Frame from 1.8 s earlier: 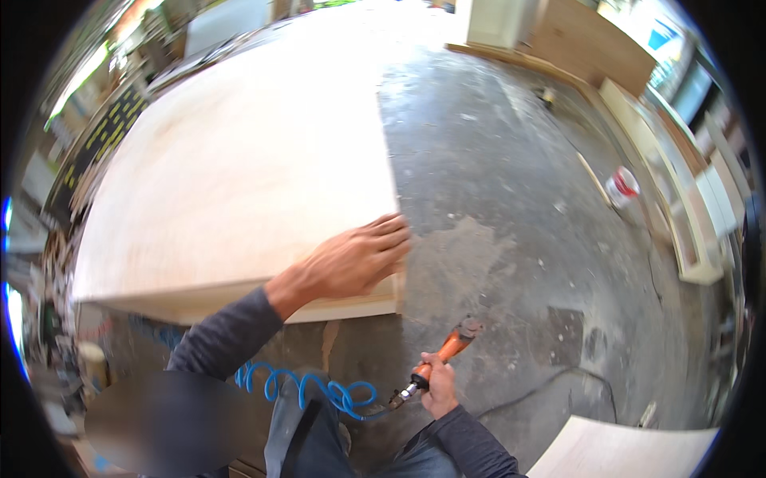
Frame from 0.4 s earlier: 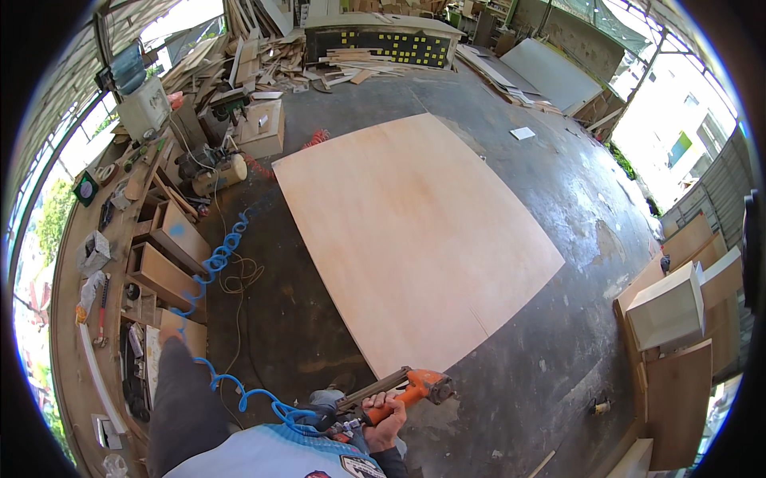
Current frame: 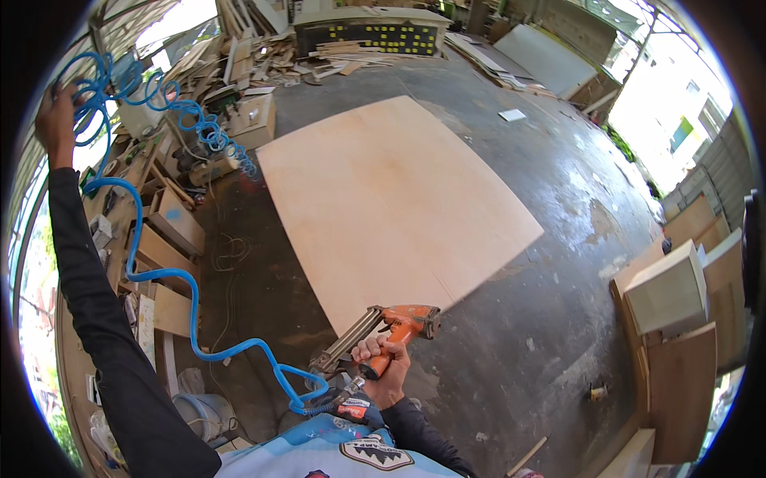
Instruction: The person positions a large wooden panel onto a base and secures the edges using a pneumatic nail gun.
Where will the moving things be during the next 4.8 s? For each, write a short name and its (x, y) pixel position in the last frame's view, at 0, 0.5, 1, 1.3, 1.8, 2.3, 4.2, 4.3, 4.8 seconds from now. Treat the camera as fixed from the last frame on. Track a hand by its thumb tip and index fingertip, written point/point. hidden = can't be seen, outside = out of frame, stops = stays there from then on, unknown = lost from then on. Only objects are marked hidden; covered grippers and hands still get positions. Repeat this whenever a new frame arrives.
orange pneumatic nail gun: (395, 335) (536, 373) (554, 336) (536, 320) (514, 293) (503, 287) (555, 258) (554, 255) (508, 285)
blue coiled air hose: (102, 108) (309, 319) (404, 310) (432, 334) (450, 341) (450, 336) (487, 289) (488, 289) (461, 325)
left hand: (82, 86)/(83, 87) (293, 289)/(291, 294) (468, 283)/(460, 270) (491, 272)/(482, 258) (490, 269)/(482, 256) (489, 271)/(483, 257) (496, 271)/(492, 251) stops
right hand: (384, 342)/(382, 348) (522, 372)/(522, 372) (542, 339)/(540, 344) (531, 329)/(530, 327) (514, 302)/(515, 302) (506, 297)/(506, 295) (555, 266)/(552, 265) (553, 265)/(551, 265) (514, 295)/(509, 286)

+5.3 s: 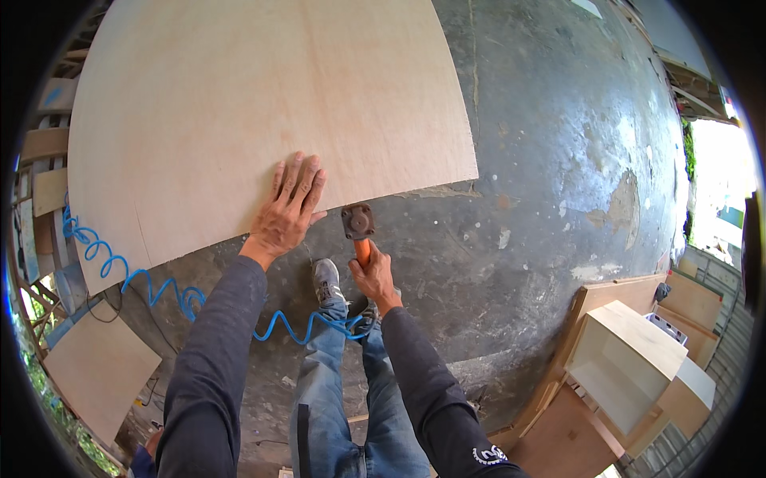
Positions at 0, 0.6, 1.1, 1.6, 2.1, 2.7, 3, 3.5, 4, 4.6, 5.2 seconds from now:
orange pneumatic nail gun: (360, 234) (470, 256) (489, 219) (487, 216) (482, 215) (476, 217) (477, 217) (412, 227) (413, 227) (405, 230) (383, 263)
blue coiled air hose: (189, 302) (177, 307) (179, 304) (180, 305) (181, 304) (182, 301) (180, 300) (166, 307) (167, 306) (164, 307) (170, 316)
right hand: (352, 261)/(360, 237) (451, 281)/(448, 276) (480, 247)/(471, 231) (475, 242)/(469, 231) (473, 245)/(466, 228) (467, 251)/(459, 226) (463, 252)/(457, 230) (398, 271)/(395, 259) (397, 269)/(394, 255) (388, 275)/(385, 259) (368, 299)/(367, 293)

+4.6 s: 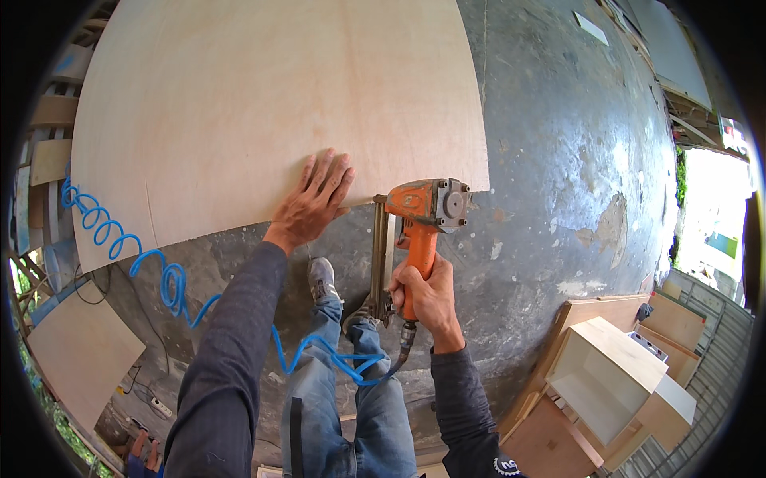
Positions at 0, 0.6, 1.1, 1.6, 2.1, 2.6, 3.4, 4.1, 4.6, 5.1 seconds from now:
orange pneumatic nail gun: (419, 229) (393, 260) (325, 234) (329, 232) (378, 276) (378, 243) (377, 237) (352, 241) (319, 240) (317, 242)
blue coiled air hose: (172, 287) (173, 298) (184, 286) (184, 286) (158, 301) (157, 301) (159, 297) (158, 297) (149, 296) (149, 295)
left hand: (342, 210)/(352, 169) (282, 216)/(262, 172) stops
right hand: (401, 269)/(397, 255) (376, 293)/(374, 287) (323, 263)/(329, 248) (324, 263)/(332, 246) (357, 307)/(355, 292) (362, 282)/(359, 260) (361, 275)/(358, 251) (337, 284)/(336, 265) (306, 282)/(306, 273) (304, 285)/(303, 267)

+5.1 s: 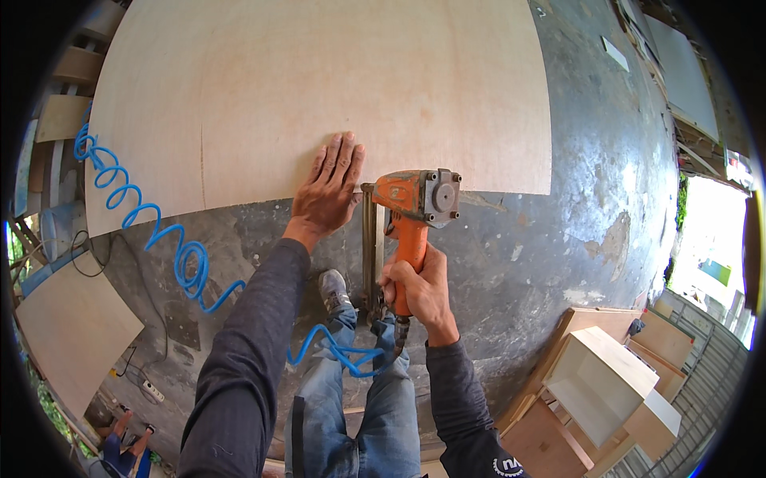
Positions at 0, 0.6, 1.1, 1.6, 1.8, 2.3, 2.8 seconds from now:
orange pneumatic nail gun: (409, 222) (410, 234) (421, 300) (248, 323) (114, 296) hidden hidden
blue coiled air hose: (190, 266) (193, 269) (190, 278) (93, 244) (50, 251) hidden hidden
left hand: (360, 186)/(359, 146) (365, 190)/(361, 146) (323, 204)/(318, 165) (231, 386)/(209, 318) (152, 378)/(100, 312) unknown
right hand: (392, 265)/(388, 247) (395, 274)/(391, 256) (407, 315)/(405, 310) (248, 350)/(247, 331) (128, 343)/(116, 296) unknown

